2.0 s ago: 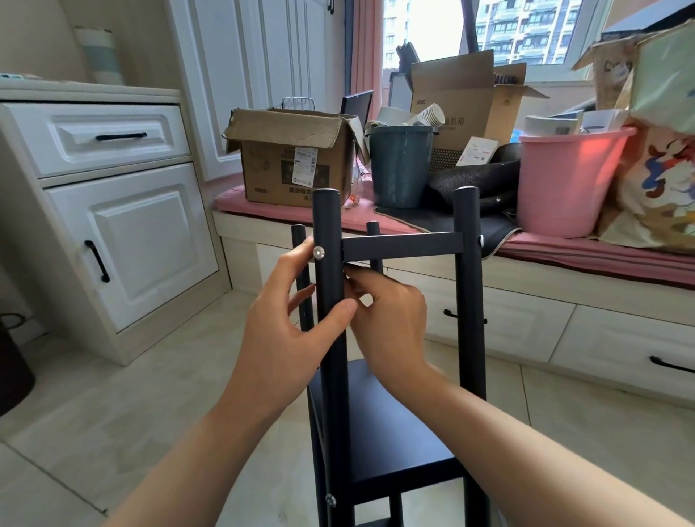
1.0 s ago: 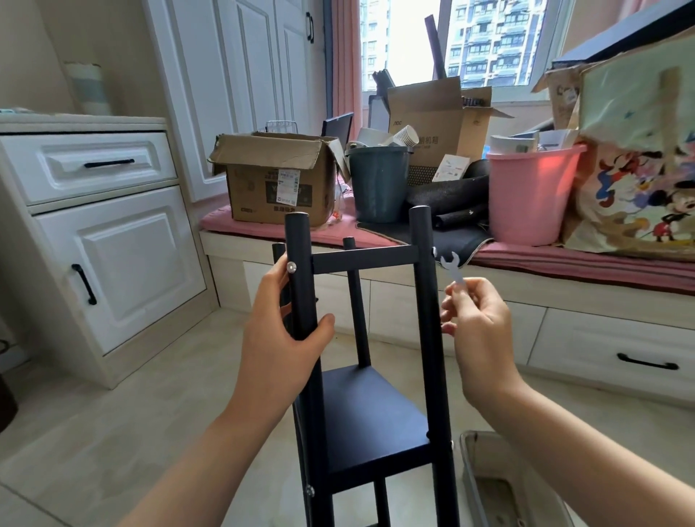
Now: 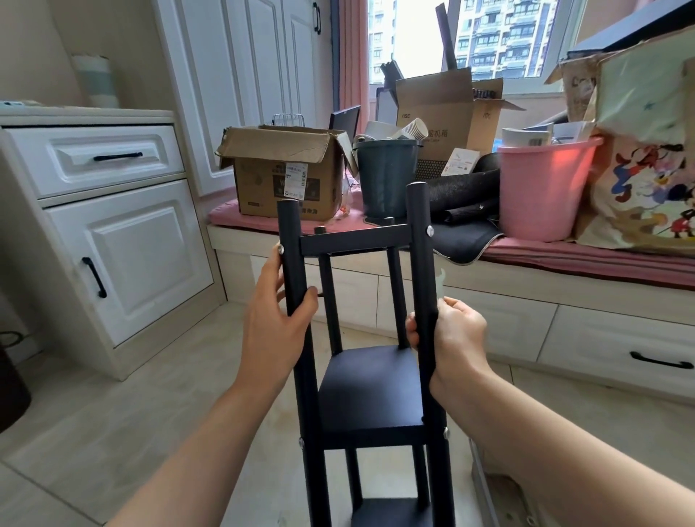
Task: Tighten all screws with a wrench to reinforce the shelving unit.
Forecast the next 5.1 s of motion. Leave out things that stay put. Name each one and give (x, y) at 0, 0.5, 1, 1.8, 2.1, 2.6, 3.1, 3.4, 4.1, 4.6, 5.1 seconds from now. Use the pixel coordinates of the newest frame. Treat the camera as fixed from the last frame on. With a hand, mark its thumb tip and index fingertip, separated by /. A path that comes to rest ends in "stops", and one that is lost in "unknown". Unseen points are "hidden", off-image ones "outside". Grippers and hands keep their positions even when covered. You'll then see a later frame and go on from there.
black three-tier shelving unit: (369, 386) (355, 396) (340, 407) (326, 405) (346, 407) stops
small silver wrench: (440, 287) (395, 294) (347, 302) (342, 305) (331, 313) (325, 318) (324, 312) stops
left hand: (311, 287)/(287, 243) (287, 291)/(248, 241) (355, 291)/(310, 237) (298, 292)/(285, 274) (318, 305)/(305, 282) (313, 300)/(299, 279) (313, 297)/(309, 277) (295, 286)/(310, 278) stops
right hand: (433, 307)/(426, 308) (393, 312)/(375, 325) (344, 315)/(330, 333) (347, 312)/(332, 317) (336, 318)/(323, 323) (334, 329)/(319, 327) (334, 320)/(322, 313) (338, 323)/(323, 320) (335, 318)/(326, 314) (311, 316)/(307, 321) (326, 313)/(321, 324)

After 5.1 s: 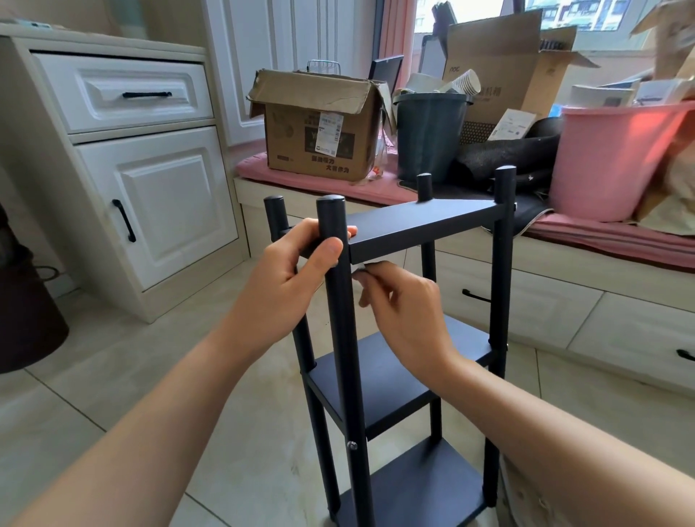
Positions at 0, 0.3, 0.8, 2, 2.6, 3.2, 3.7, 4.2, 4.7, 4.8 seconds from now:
small silver wrench: (362, 269) (371, 266) (364, 266) (360, 266) (359, 264) (351, 262) (342, 257) (350, 265) stops
left hand: (339, 237)/(356, 229) (342, 234)/(358, 228) (342, 237)/(358, 230) (336, 234)/(356, 227) (336, 233)/(357, 228) (335, 233)/(352, 226) (326, 227)/(348, 222) (344, 242)/(350, 223) (348, 253)/(353, 226) (348, 252)/(353, 226)
right hand: (365, 272)/(357, 284) (382, 275)/(370, 280) (368, 273)/(357, 272) (368, 274)/(361, 279) (367, 270)/(360, 279) (354, 268)/(346, 272) (337, 264)/(332, 262) (355, 273)/(351, 287) (365, 270)/(357, 272) (359, 269)/(352, 270)

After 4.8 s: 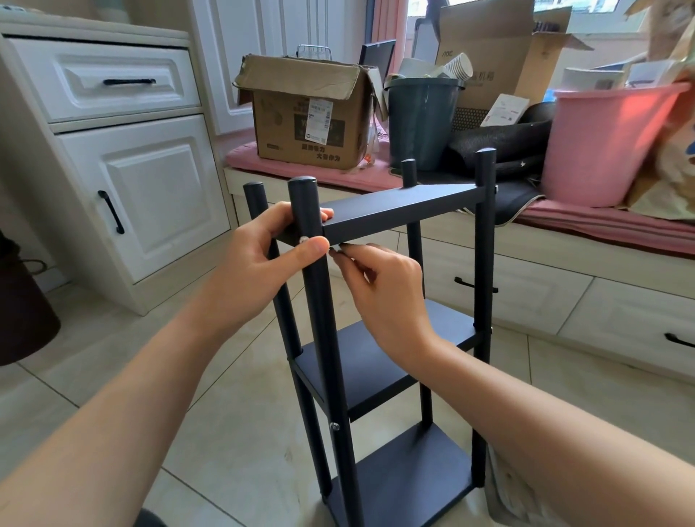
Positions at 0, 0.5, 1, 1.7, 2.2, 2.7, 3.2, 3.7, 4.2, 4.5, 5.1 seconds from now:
black three-tier shelving unit: (375, 361) (373, 358) (370, 353) (372, 355) (390, 358) (386, 350) (370, 343) (352, 337) (373, 352) (390, 355) (405, 344)
small silver wrench: (336, 249) (332, 250) (335, 252) (339, 255) (457, 263) (458, 285) (440, 294) (427, 297) (428, 328) (426, 354) (448, 316)
left hand: (324, 237)/(330, 210) (321, 236)/(329, 213) (319, 232)/(326, 210) (324, 233)/(328, 210) (339, 266)/(329, 219) (333, 259)/(327, 215) (297, 240)/(286, 192) (254, 227)/(215, 165) (419, 256)/(410, 218) (448, 255)/(430, 219) (425, 205)/(423, 175)
right hand: (339, 254)/(333, 256) (332, 255)/(327, 258) (314, 255)/(313, 257) (346, 268)/(341, 271) (461, 270)/(454, 275) (462, 292)/(456, 300) (447, 300)/(445, 309) (434, 307)/(428, 313) (443, 337)/(438, 346) (441, 361)/(436, 372) (463, 327)/(458, 337)

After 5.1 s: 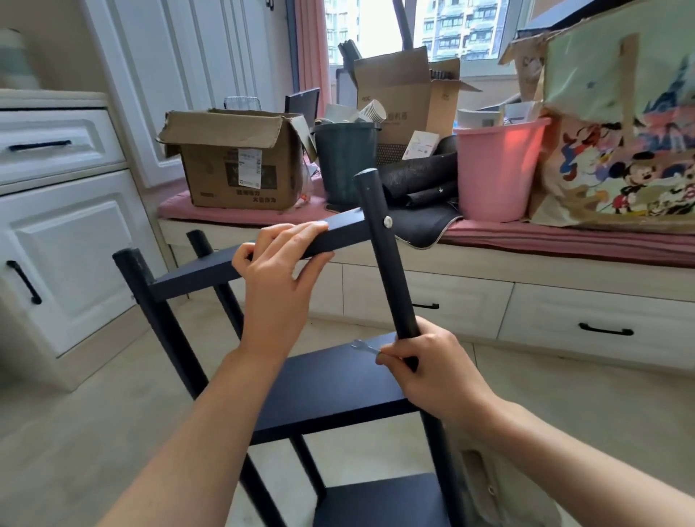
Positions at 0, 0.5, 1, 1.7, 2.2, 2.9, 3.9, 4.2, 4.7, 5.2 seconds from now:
black three-tier shelving unit: (326, 382) (329, 389) (349, 381) (345, 380) (355, 392) (356, 393) (325, 392) (328, 396) (329, 392) (336, 395)
small silver wrench: (367, 348) (331, 361) (310, 371) (361, 285) (337, 262) (342, 256) hidden hidden (317, 261) (318, 260)
left hand: (326, 251)/(321, 225) (280, 258)/(278, 225) (367, 281)/(319, 213) (329, 284)/(294, 218) (339, 292)/(318, 225) (335, 292)/(320, 223) (304, 292)/(287, 225) (310, 296)/(294, 229) (303, 290)/(285, 226) (312, 295)/(299, 228)
right hand: (381, 356)/(377, 366) (343, 368)/(338, 374) (321, 377)/(318, 382) (366, 302)/(356, 305) (342, 272)/(331, 290) (347, 263)/(343, 279) (297, 281)/(291, 279) (296, 273)/(287, 288) (324, 274)/(313, 279) (319, 267)/(314, 279)

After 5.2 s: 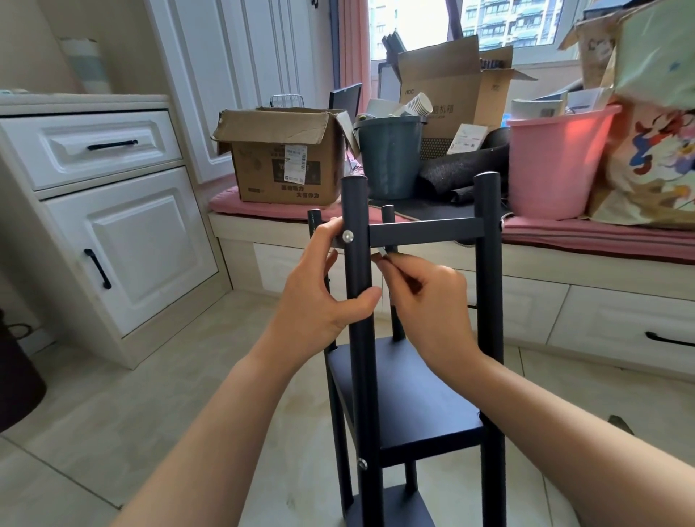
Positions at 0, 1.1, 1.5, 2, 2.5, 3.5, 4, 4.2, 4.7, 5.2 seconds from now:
black three-tier shelving unit: (402, 389) (384, 387) (377, 383) (380, 381) (374, 380) (373, 381) stops
small silver wrench: (381, 253) hidden hidden hidden hidden (367, 255) (361, 255) (357, 257) hidden hidden
left hand: (376, 288)/(366, 221) (368, 289)/(352, 223) (363, 288)/(346, 223) (368, 285)/(351, 221) (360, 287)/(343, 224) (357, 287)/(340, 221) (354, 285)/(336, 220) (352, 288)/(334, 223) (352, 292)/(337, 231) (348, 286)/(336, 225)
right hand: (382, 261)/(375, 273) (354, 267)/(340, 275) (351, 270)/(334, 267) (354, 271)/(338, 277) (354, 259)/(346, 271) (371, 267)/(368, 280) (366, 267)/(370, 282) (358, 266)/(360, 278) (347, 268)/(350, 282) (349, 259)/(346, 269)

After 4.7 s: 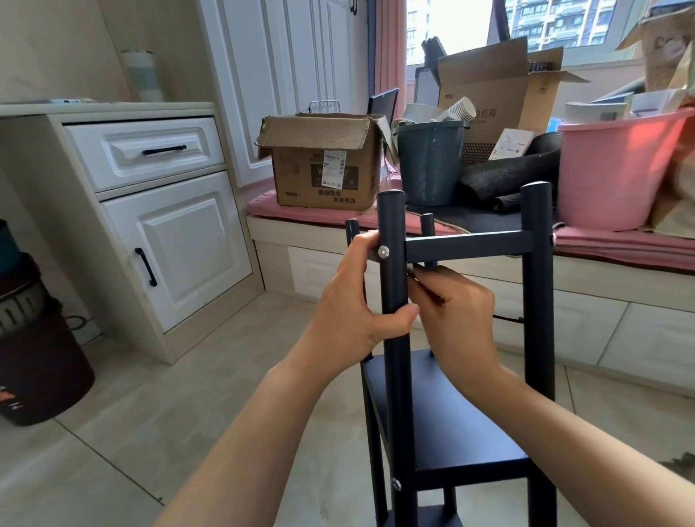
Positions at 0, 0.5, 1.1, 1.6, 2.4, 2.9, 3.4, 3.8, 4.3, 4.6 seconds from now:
black three-tier shelving unit: (438, 411) (439, 406) (441, 404) (439, 406) (438, 406) (466, 409) (456, 405) (452, 394) (435, 390) (421, 392)
small silver wrench: hidden hidden (428, 266) (425, 264) (405, 264) (515, 263) (533, 278) (545, 288) (475, 290) (431, 300)
left hand: (421, 306)/(403, 241) (412, 299)/(403, 234) (413, 299)/(400, 232) (413, 299)/(400, 232) (408, 298)/(399, 237) (419, 290)/(398, 233) (405, 281)/(401, 240) (400, 269)/(394, 232) (391, 235)/(337, 173) (442, 254)/(412, 225)
right hand: (408, 279)/(410, 294) (407, 270)/(404, 279) (434, 278)/(419, 279) (431, 273)/(416, 274) (401, 274)/(396, 282) (527, 283)/(517, 295) (524, 342)/(526, 339) (545, 305)/(529, 315) (478, 305)/(456, 320) (432, 314)/(414, 330)

